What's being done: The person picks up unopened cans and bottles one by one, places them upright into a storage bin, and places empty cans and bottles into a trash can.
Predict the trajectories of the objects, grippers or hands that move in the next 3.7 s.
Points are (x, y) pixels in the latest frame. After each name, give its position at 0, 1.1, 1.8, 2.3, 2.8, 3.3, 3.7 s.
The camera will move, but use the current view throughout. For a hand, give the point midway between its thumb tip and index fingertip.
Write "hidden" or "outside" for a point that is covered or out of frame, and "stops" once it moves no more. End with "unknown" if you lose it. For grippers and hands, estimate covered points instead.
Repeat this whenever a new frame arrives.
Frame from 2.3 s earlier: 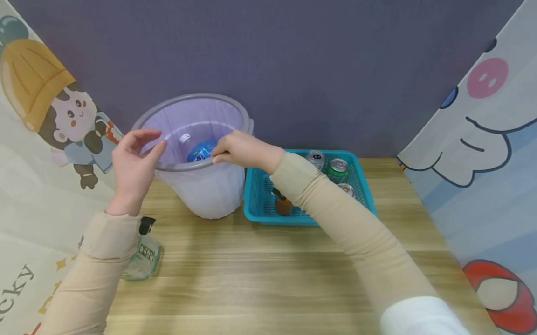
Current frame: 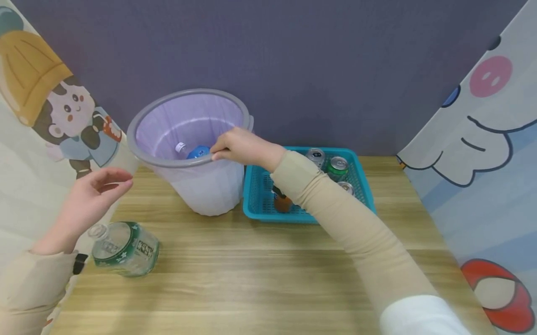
clear green-label plastic bottle: (128, 248) (128, 248) (128, 248) (129, 247) (132, 234) (120, 205) (98, 181)
left hand: (128, 180) (119, 221) (120, 229) (117, 225) (117, 216) (87, 202) (59, 185)

